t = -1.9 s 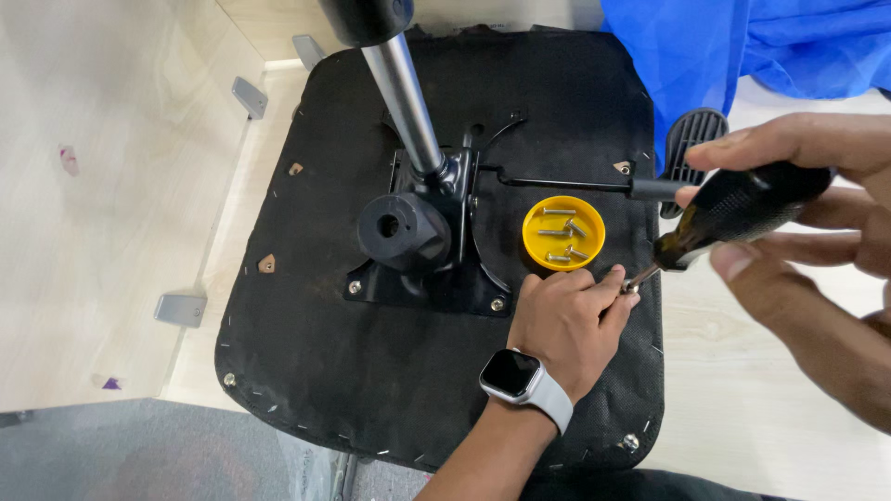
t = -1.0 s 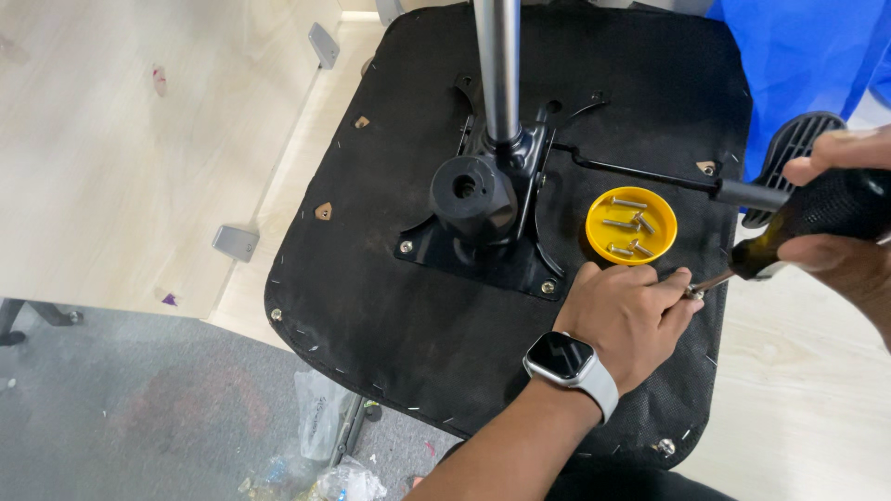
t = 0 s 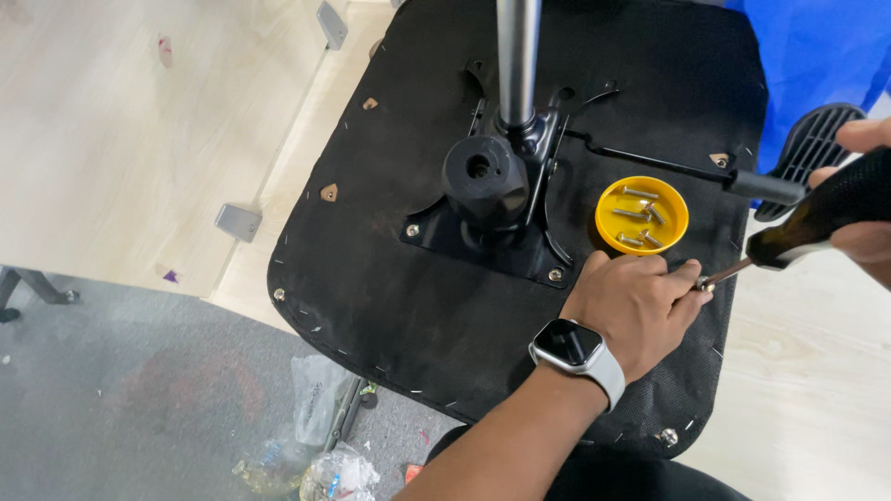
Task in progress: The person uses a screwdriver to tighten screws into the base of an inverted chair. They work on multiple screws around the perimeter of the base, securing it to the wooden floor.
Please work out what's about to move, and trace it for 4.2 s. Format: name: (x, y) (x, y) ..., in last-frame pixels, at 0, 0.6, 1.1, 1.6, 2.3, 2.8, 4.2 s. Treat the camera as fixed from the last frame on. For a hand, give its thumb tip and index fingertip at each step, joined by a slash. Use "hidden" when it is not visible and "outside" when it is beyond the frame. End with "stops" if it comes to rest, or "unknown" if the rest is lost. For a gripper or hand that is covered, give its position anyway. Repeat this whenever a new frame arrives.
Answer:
black-handled screwdriver: (821, 213) (831, 221) (857, 201) (874, 212) outside outside outside
silver screw: (703, 284) (704, 284) (709, 290) (708, 287) (710, 282) (712, 282) (722, 281)
left hand: (706, 300)/(697, 269) (709, 296)/(696, 267) (721, 305)/(701, 268) (731, 324)/(697, 264) (733, 319)/(698, 261) (738, 312)/(703, 255) (727, 293)/(707, 285)
right hand: (788, 209)/(802, 171) (802, 234)/(808, 203) (838, 223)/(865, 167) (872, 218)/outside outside outside outside

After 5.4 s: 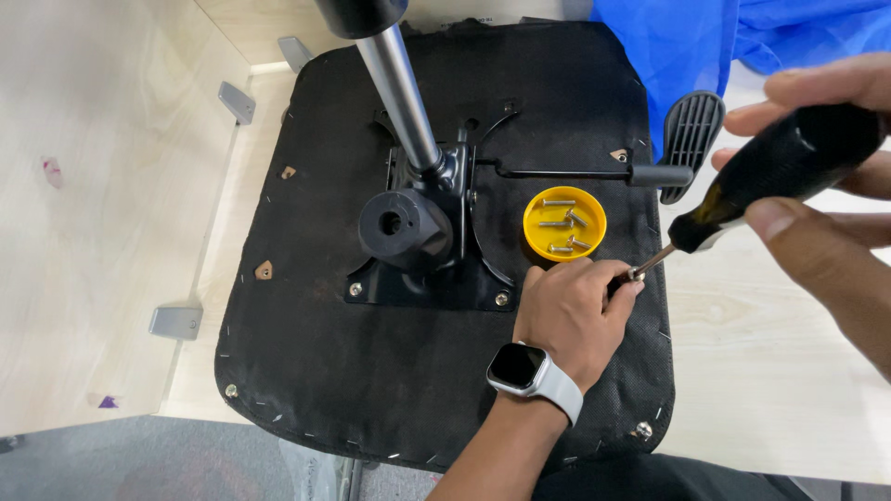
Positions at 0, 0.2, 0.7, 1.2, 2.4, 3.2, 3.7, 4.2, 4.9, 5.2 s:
black-handled screwdriver: (752, 178) (751, 188) (753, 189) (738, 197) (723, 205) (718, 175) (707, 187) (723, 192) (704, 174) (716, 178)
right hand: (752, 205)/(769, 125) (735, 221)/(762, 132) (761, 210)/(753, 152) (746, 223)/(756, 142) (714, 239)/(699, 169) (710, 203)/(738, 105) (679, 212)/(677, 152) (749, 221)/(731, 131) (715, 175)/(719, 83) (725, 190)/(729, 112)

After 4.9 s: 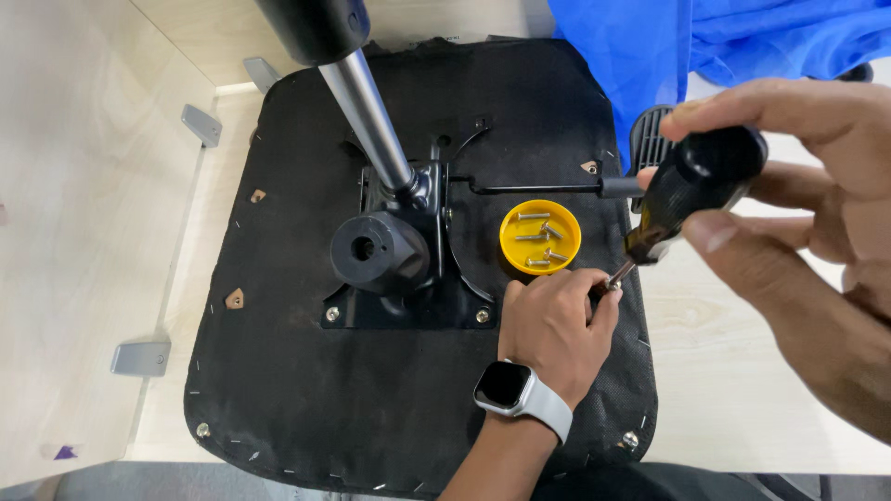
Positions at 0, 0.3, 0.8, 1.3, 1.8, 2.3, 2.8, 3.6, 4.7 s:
black-handled screwdriver: (682, 195) (695, 199) (717, 178) (698, 179) (706, 196) (719, 190) (704, 192) stops
right hand: (694, 195)/(692, 104) (704, 210)/(705, 133) (724, 197)/(739, 107) (689, 201)/(712, 93) (676, 238)/(705, 127) (735, 201)/(718, 133) (699, 214)/(693, 127) (694, 224)/(693, 109) (701, 227)/(711, 128)

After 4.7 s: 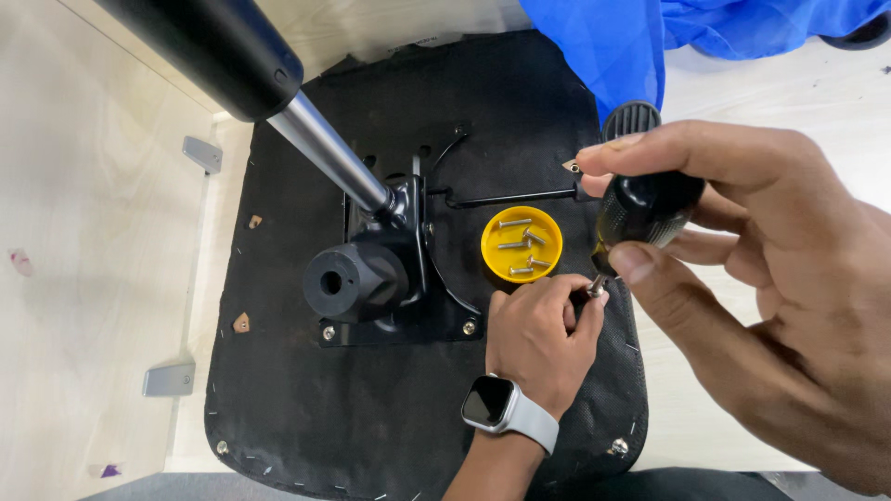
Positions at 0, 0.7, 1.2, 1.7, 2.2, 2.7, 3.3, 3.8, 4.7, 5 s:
black-handled screwdriver: (638, 220) (662, 221) (643, 239) (664, 230) (650, 212) (647, 194) (653, 188) (648, 192) (648, 186) (637, 190)
right hand: (645, 250)/(638, 151) (674, 260)/(684, 172) (618, 272)/(609, 188) (647, 258)/(656, 173) (648, 244)/(653, 147) (645, 225)/(643, 125) (629, 224)/(639, 114) (618, 239)/(631, 142) (638, 228)/(631, 160) (656, 214)/(627, 113)

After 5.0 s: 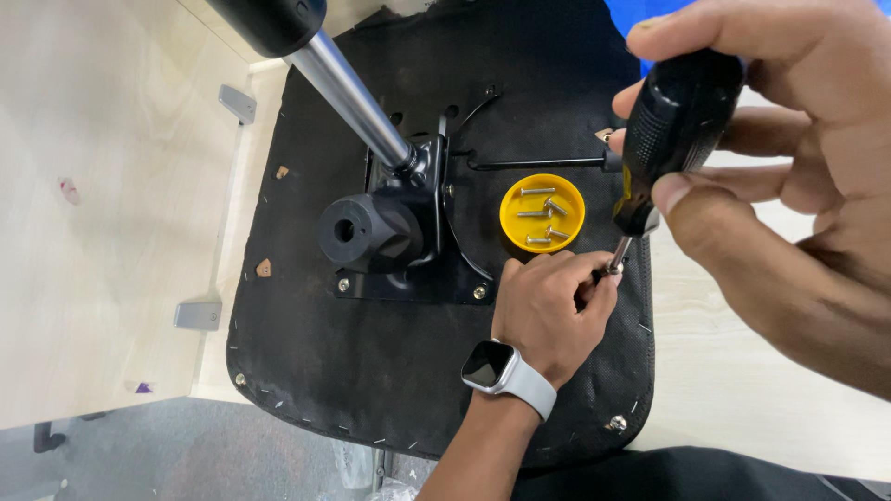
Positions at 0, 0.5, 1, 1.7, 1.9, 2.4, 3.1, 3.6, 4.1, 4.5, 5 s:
black-handled screwdriver: (665, 142) (741, 93) (759, 101) (784, 80) (775, 96) (728, 148) (716, 136) (696, 153) (694, 166) (668, 166) (671, 173)
right hand: (685, 171)/(662, 52) (761, 107)/(734, 35) (784, 144)/(773, 76) (798, 109)/(787, 36) (795, 119)/(784, 44) (739, 172)/(709, 112) (730, 182)/(708, 129) (660, 161)/outside (680, 199)/(691, 114) (684, 197)/(676, 102) (657, 214)/(643, 130)

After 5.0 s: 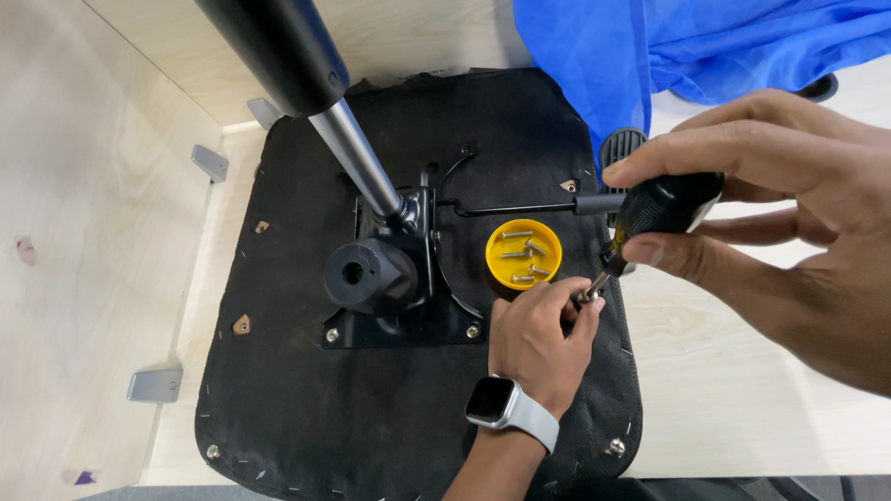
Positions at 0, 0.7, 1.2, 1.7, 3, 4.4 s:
black-handled screwdriver: (651, 213) (631, 225) (640, 233) (647, 218) (610, 234) (667, 206)
right hand: (644, 245)/(626, 181) (615, 263)/(588, 184) (596, 287)/(605, 202) (632, 263)/(639, 166) (589, 281)/(583, 228) (608, 259)/(657, 218)

